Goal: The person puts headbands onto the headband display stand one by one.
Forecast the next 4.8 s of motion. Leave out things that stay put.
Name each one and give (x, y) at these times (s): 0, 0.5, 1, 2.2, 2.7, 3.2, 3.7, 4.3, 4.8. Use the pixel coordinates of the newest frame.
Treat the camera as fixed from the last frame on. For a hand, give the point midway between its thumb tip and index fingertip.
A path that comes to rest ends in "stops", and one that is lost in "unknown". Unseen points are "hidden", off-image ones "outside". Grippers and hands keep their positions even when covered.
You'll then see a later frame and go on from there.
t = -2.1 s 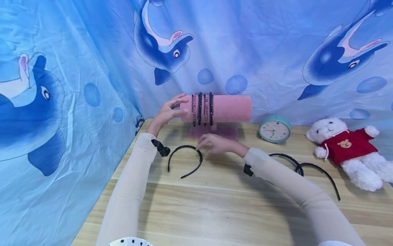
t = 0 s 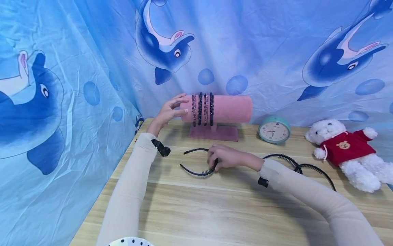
black toothed headband: (216, 162) (210, 156) (226, 146) (274, 129) (275, 122) (266, 112) (257, 108) (253, 108) (253, 108)
right hand: (209, 171) (209, 159) (220, 146) (265, 120) (269, 113) (261, 103) (252, 98) (249, 98) (251, 104)

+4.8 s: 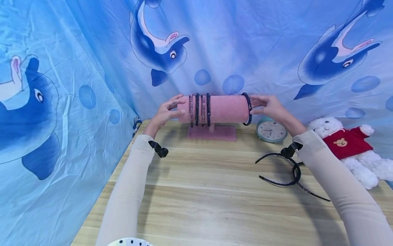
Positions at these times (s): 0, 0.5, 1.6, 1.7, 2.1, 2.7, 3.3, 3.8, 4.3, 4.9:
black toothed headband: (249, 107) (249, 107) (244, 108) (243, 108) (238, 108) (231, 108) (224, 108) (220, 108) (214, 108) (213, 108)
right hand: (247, 103) (246, 105) (239, 105) (238, 104) (233, 102) (226, 102) (219, 102) (214, 102) (208, 103) (207, 102)

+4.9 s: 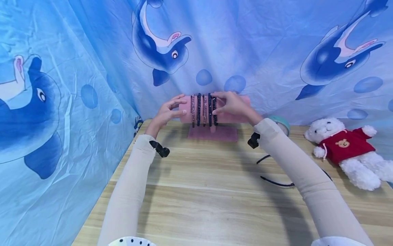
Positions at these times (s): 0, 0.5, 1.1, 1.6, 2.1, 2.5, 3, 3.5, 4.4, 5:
black beaded headband: (290, 184) (290, 184) (290, 184) (290, 184) (290, 184) (299, 168) (301, 168) (302, 165) (295, 158) (295, 150)
right hand: (209, 102) (229, 105) (262, 129) (283, 150) (289, 157) (287, 159) (286, 159) (286, 153) (281, 148) (279, 140)

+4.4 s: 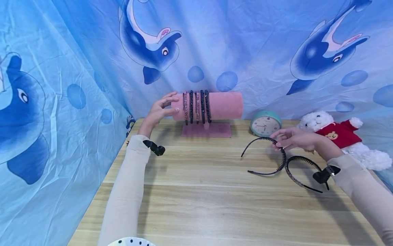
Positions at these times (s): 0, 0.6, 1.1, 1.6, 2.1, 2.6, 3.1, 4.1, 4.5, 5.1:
black beaded headband: (284, 153) (281, 146) (278, 136) (270, 125) (263, 115) (256, 110) (249, 107) (244, 105) stops
right hand: (273, 143) (271, 136) (269, 126) (265, 116) (258, 106) (251, 100) (243, 95) (239, 95) (240, 99) (238, 98)

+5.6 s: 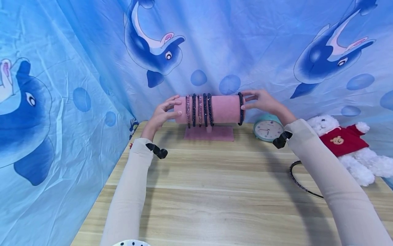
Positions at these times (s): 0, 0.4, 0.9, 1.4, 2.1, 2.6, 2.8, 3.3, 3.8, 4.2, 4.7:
black beaded headband: (242, 107) (239, 108) (236, 108) (230, 108) (223, 108) (218, 108) (216, 109) stops
right hand: (238, 99) (236, 99) (232, 99) (227, 99) (219, 101) (215, 101) (213, 101) (211, 101) (221, 101) (242, 108) (272, 142)

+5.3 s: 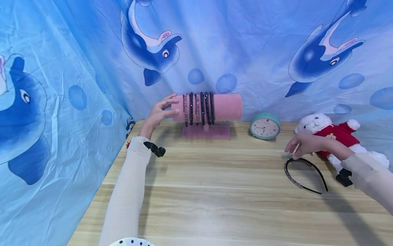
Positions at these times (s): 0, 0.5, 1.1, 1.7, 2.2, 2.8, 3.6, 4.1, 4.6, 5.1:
black headband with pale purple beads: (289, 161) (287, 158) (290, 159) (291, 151) (294, 143) (291, 131) (284, 111) (273, 97) (257, 94) (246, 101)
right hand: (288, 156) (292, 161) (293, 162) (293, 157) (295, 150) (295, 137) (289, 117) (276, 103) (257, 97) (242, 97)

